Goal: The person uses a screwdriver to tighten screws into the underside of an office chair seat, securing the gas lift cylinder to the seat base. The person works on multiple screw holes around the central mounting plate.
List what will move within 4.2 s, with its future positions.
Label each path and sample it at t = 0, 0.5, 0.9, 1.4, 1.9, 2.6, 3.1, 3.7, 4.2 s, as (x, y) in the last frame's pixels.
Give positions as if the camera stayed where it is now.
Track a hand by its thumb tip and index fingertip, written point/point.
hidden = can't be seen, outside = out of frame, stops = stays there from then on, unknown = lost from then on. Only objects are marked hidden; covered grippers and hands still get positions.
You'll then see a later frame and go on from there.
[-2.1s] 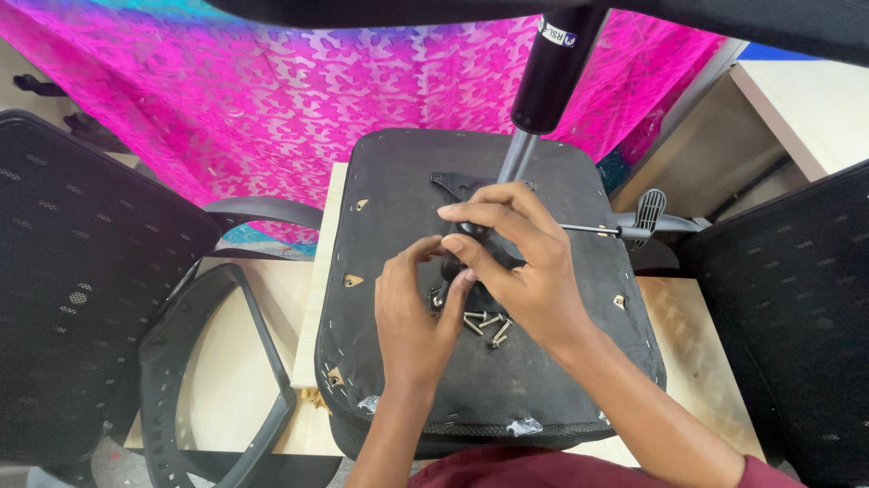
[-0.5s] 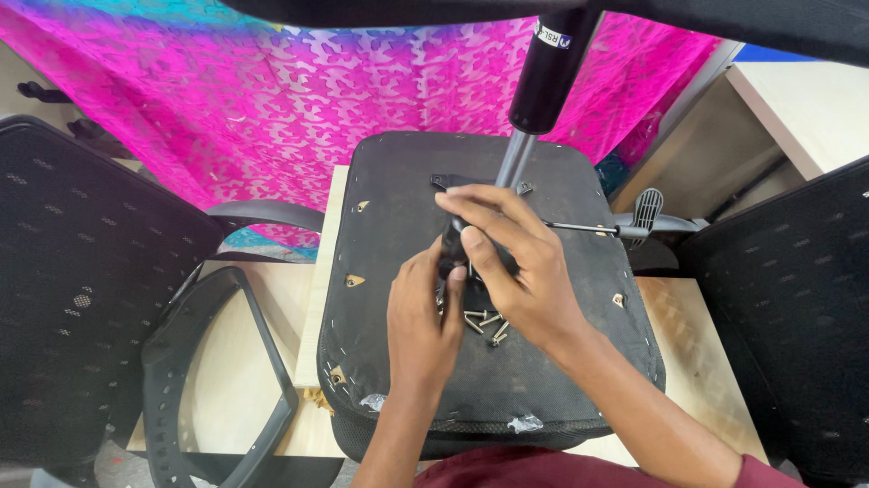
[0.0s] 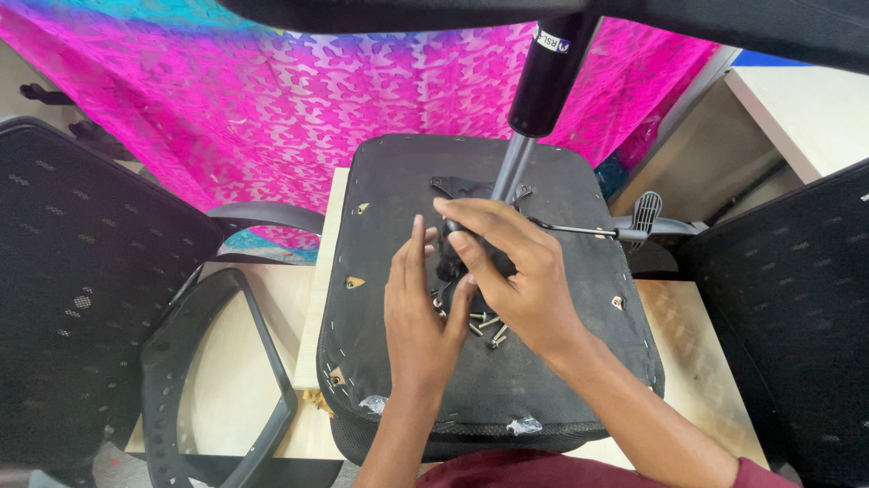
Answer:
left hand: (466, 276)/(426, 229) (459, 274)/(435, 249) (460, 270)/(440, 241) (463, 271)/(436, 236) (459, 279)/(435, 250) (461, 280)/(432, 247) (457, 278)/(431, 249) (455, 274)/(439, 247) (461, 281)/(430, 239)
right hand: (450, 237)/(440, 203) (439, 250)/(437, 211) (448, 246)/(439, 210) (458, 235)/(446, 201) (438, 252)/(436, 217) (439, 250)/(433, 219) (439, 253)/(437, 217) (457, 252)/(443, 214) (455, 250)/(446, 217)

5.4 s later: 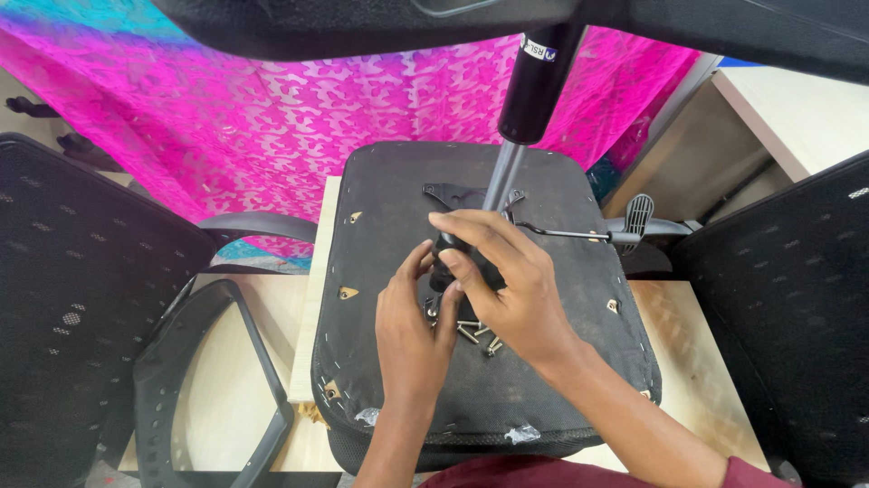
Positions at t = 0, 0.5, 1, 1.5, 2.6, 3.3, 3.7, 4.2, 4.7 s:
left hand: (456, 284)/(428, 249) (454, 284)/(428, 259) (452, 287)/(432, 261) (451, 285)/(428, 249) (430, 314)/(426, 310) stops
right hand: (446, 256)/(439, 216) (437, 265)/(434, 221) (442, 258)/(431, 228) (441, 265)/(426, 229) (435, 259)/(426, 228) (446, 252)/(437, 221) (435, 265)/(431, 235) (434, 266)/(435, 229) (454, 254)/(436, 220)

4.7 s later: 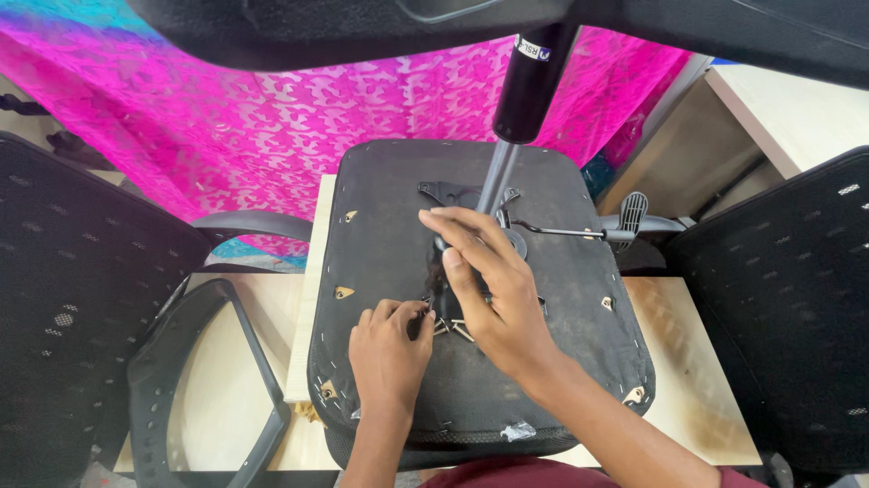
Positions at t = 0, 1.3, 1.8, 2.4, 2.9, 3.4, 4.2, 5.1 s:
black-handled screwdriver: (437, 271) (431, 270) (433, 263) (431, 262) (441, 267) (444, 273) (468, 260) (467, 258)
left hand: (429, 313)/(422, 306) (428, 312)/(421, 307) (426, 313)/(418, 309) (431, 315)/(422, 311) (431, 316)/(422, 313) (431, 315)/(420, 315) (426, 318)/(419, 313) (426, 327)/(416, 323)
right hand: (447, 256)/(428, 221) (424, 248)/(418, 213) (425, 239)/(420, 204) (413, 238)/(418, 211) (423, 246)/(427, 216) (428, 257)/(434, 226) (474, 230)/(491, 202) (480, 221)/(490, 194)

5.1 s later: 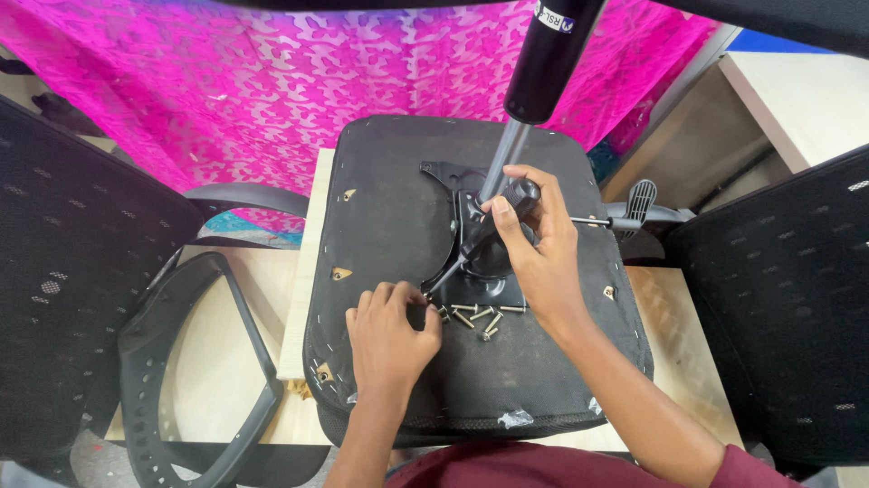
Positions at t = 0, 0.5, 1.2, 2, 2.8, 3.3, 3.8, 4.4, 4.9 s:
black-handled screwdriver: (479, 241) (519, 214) (545, 248) (530, 238) (574, 179) (574, 144) (538, 156) (531, 158) (600, 160)
silver screw: (444, 317) (448, 317) (440, 320) (460, 284) (524, 180) (536, 160) (517, 175) stops
left hand: (431, 310)/(421, 306) (442, 319)/(431, 311) (447, 326)/(436, 318) (460, 292)/(451, 292) (516, 170)/(520, 184) (549, 227)/(535, 228) stops
right hand: (495, 203)/(506, 174) (559, 171)/(571, 141) (505, 220)/(515, 233) (486, 241)/(488, 240) (531, 181)/(526, 173) (543, 156)/(552, 153) (528, 165)/(534, 160) (513, 168)/(530, 161) (583, 87)/(592, 94)

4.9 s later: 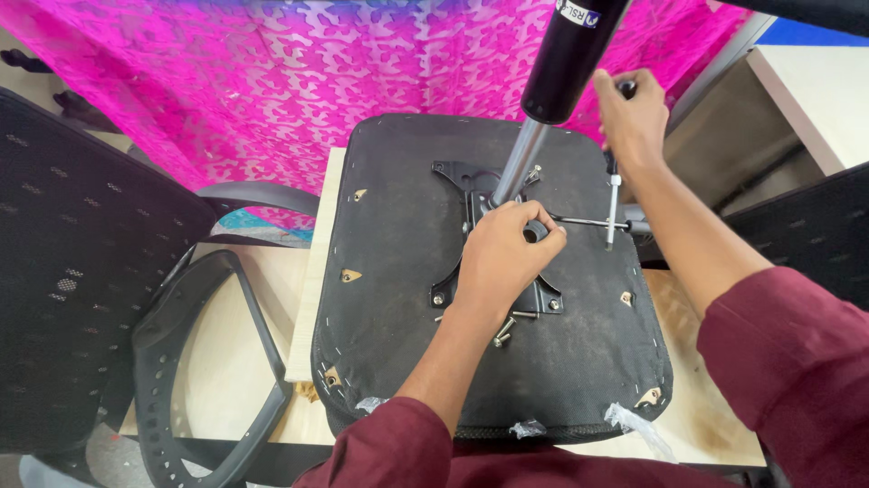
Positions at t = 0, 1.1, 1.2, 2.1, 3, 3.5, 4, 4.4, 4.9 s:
black-handled screwdriver: (616, 163) (609, 129) (608, 129) (586, 120) stops
right hand: (600, 88)/(609, 94) (631, 93)/(665, 82) (629, 89)/(664, 78) (607, 64)/(625, 40) (615, 60)/(625, 40) (625, 54)/(631, 29) (614, 61)/(625, 44) (612, 63)/(628, 34) (609, 66)/(626, 38)

